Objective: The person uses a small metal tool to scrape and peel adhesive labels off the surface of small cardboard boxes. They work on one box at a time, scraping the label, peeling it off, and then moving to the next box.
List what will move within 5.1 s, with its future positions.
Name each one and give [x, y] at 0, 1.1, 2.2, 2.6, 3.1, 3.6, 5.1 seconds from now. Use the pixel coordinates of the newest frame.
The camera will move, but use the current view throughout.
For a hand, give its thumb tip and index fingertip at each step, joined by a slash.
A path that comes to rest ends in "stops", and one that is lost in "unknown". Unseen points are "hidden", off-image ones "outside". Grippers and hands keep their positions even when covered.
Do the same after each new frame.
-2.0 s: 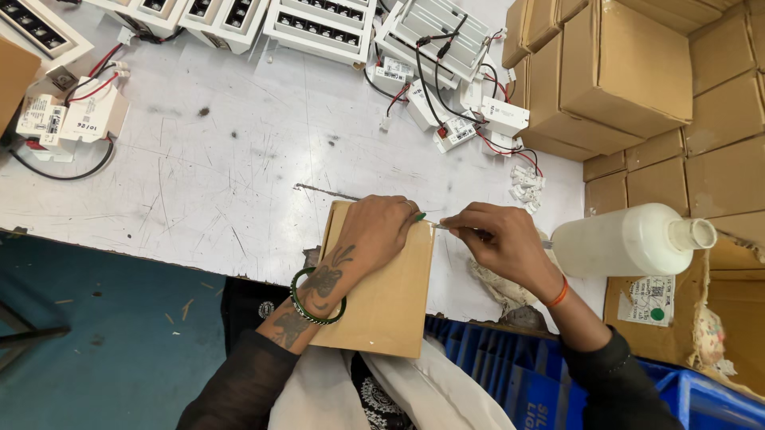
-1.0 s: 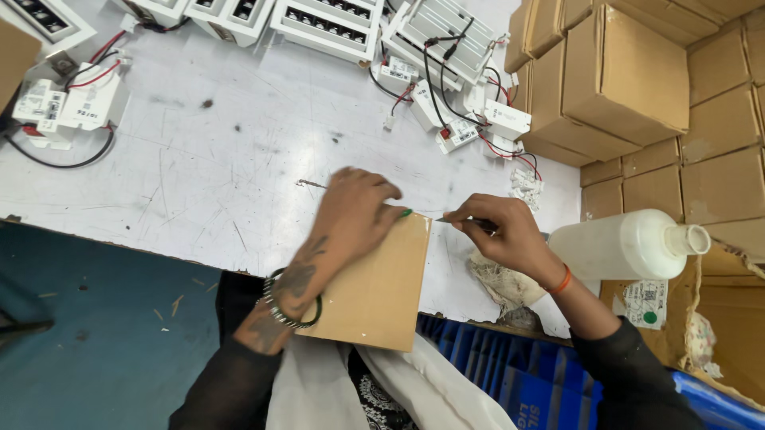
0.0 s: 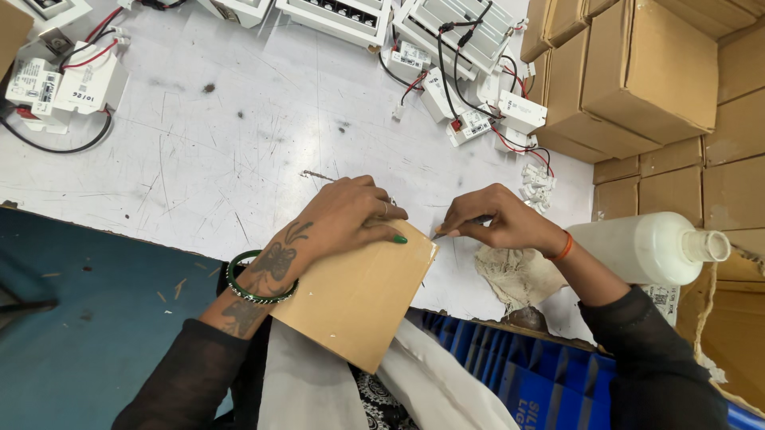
small brown cardboard box: [356, 287] [358, 287] [361, 288] [368, 279] [382, 277] [382, 276] [376, 262]
thin metal scraper blade: [445, 233] [446, 240] [448, 241] [467, 236] [495, 208] [467, 244] [456, 210]
left hand: [396, 243]/[398, 220] [397, 243]/[400, 222] [398, 243]/[402, 222] [404, 227]/[400, 206] [444, 226]/[435, 217] [434, 216]/[443, 203] [390, 219]/[381, 181]
right hand: [454, 235]/[446, 235] [460, 236]/[453, 237] [452, 247]/[446, 246] [497, 238]/[467, 237] [497, 214]/[499, 203] [469, 253]/[467, 238] [458, 216]/[452, 204]

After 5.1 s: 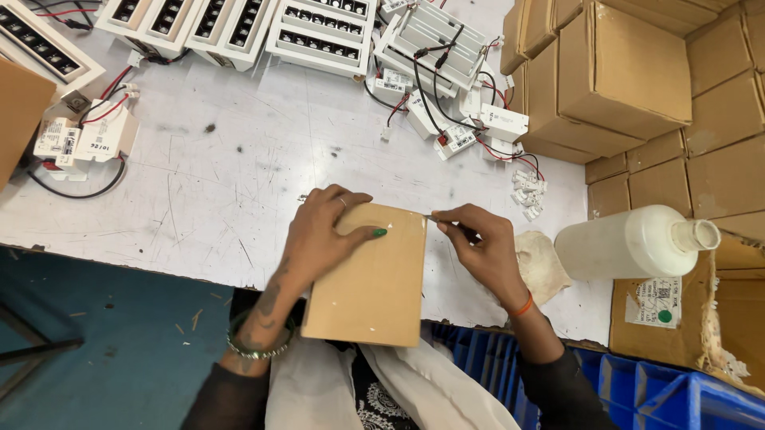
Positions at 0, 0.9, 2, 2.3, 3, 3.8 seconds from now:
thin metal scraper blade: [440, 220] [437, 214] [441, 209] [438, 205] [434, 202] [435, 197]
left hand: [379, 233]/[368, 198] [364, 212]/[367, 202] stops
right hand: [442, 225]/[435, 215] [448, 216]/[438, 215] [452, 212]/[442, 207] [448, 207]/[436, 205] [444, 205]/[437, 204] [440, 205]/[436, 204]

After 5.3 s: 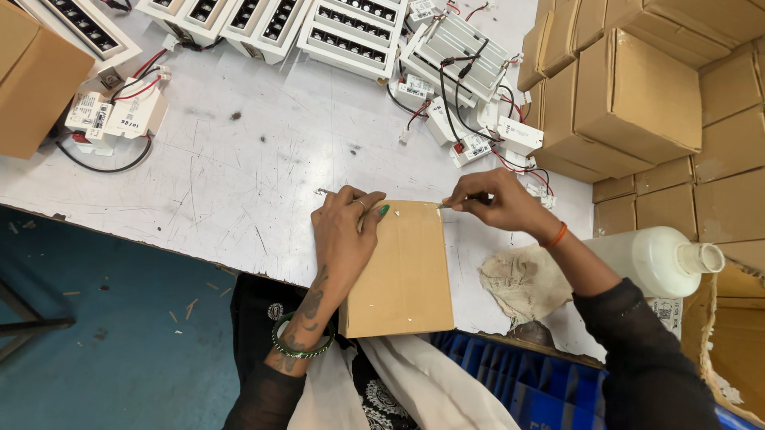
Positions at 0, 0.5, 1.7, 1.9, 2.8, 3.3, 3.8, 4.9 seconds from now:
small brown cardboard box: [397, 268] [400, 266] [404, 263] [405, 264] [401, 256] [393, 261] [329, 137] outside
thin metal scraper blade: [449, 204] [462, 189] [435, 274] [434, 275] [442, 271] [452, 258] [425, 184] [401, 187]
left hand: [380, 209]/[381, 199] [377, 208]/[379, 197] [431, 202]/[441, 189] [426, 207]/[441, 194] [340, 147]/[340, 126] [377, 288]/[333, 248] [313, 163]/[261, 138] unknown
right hand: [459, 207]/[455, 208] [469, 193]/[466, 192] [451, 293]/[438, 275] [450, 293]/[439, 276] [456, 284]/[450, 274] [451, 266]/[448, 254] [435, 197]/[420, 182] [409, 196]/[402, 189]

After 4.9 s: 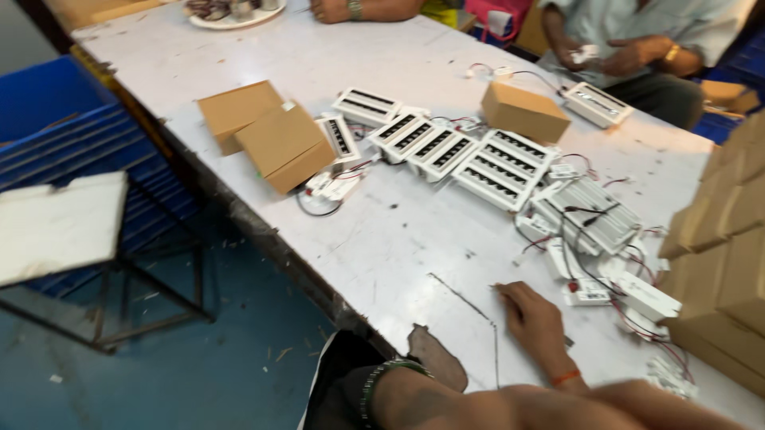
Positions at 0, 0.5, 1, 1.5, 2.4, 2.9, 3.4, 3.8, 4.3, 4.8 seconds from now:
small cardboard box with white label: [285, 147] [285, 147] [285, 147] [285, 147] [285, 147] [281, 143] [405, 219] [466, 317] stops
thin metal scraper blade: [500, 288] [491, 293] [480, 287] [473, 277] [493, 281] [496, 291] [552, 298] [549, 300] [531, 290] [507, 285]
right hand: [505, 298]/[499, 289] [495, 298]/[490, 290] [486, 294]/[479, 284] [479, 281]/[472, 271] [501, 294]/[494, 280] [500, 297]/[493, 288] [547, 284]/[550, 275] [545, 290]/[547, 286] [524, 283]/[525, 275] [508, 286]/[508, 279]

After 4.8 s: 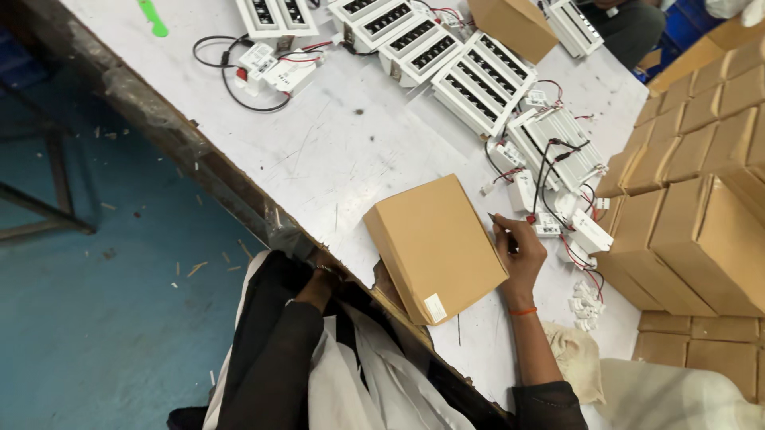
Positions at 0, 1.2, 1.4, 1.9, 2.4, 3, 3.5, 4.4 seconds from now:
small cardboard box with white label: [436, 248] [448, 252] [449, 260] [458, 274] [468, 278] [457, 300] [461, 291] [457, 291]
thin metal scraper blade: [496, 220] [490, 235] [520, 228] [443, 303] [438, 288] [428, 277] [426, 270] [421, 265]
left hand: [369, 266]/[365, 249] [452, 215]/[437, 178] [468, 225]/[452, 190] [489, 231]/[490, 204] [479, 252]/[492, 218] [479, 262]/[502, 245] [461, 250]/[489, 207] [457, 251]/[490, 203]
right hand: [496, 221]/[498, 213] [480, 234]/[482, 223] [514, 233]/[518, 223] [460, 314]/[447, 303] [455, 296]/[444, 288] [446, 284]/[436, 277] [446, 277]/[434, 270] [437, 269]/[428, 265]

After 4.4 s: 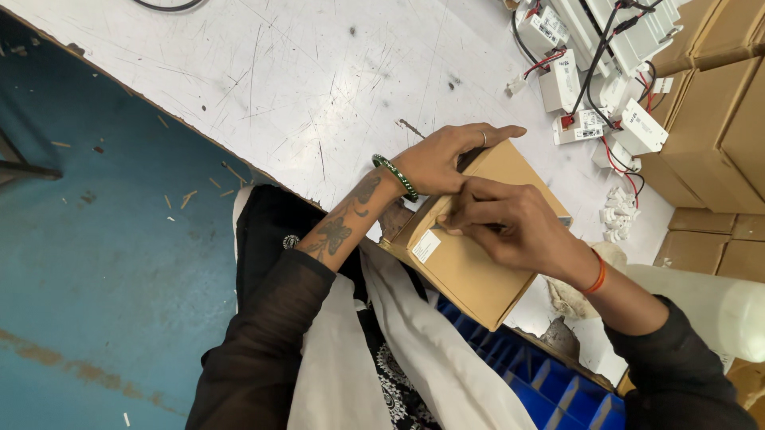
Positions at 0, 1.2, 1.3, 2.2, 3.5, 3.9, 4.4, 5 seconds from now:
small cardboard box with white label: [480, 233] [481, 232] [481, 231] [480, 232] [479, 231] [480, 231] [483, 231] [505, 207]
thin metal scraper blade: [441, 226] [444, 224] [443, 224] [443, 224] [444, 225] [446, 229] [450, 234] [488, 238]
left hand: [483, 193]/[531, 126] [481, 193]/[527, 128] [485, 193]/[527, 127] [480, 189]/[527, 127] [492, 193]/[526, 126] [497, 194]/[528, 125] [497, 191]/[530, 125] [498, 172]/[502, 108]
right hand: [462, 229]/[451, 227] [465, 230]/[449, 225] [465, 230]/[450, 225] [465, 230]/[456, 225] [471, 230]/[461, 230] [473, 230]/[468, 234] [479, 234]/[467, 236] [497, 248]/[492, 240]

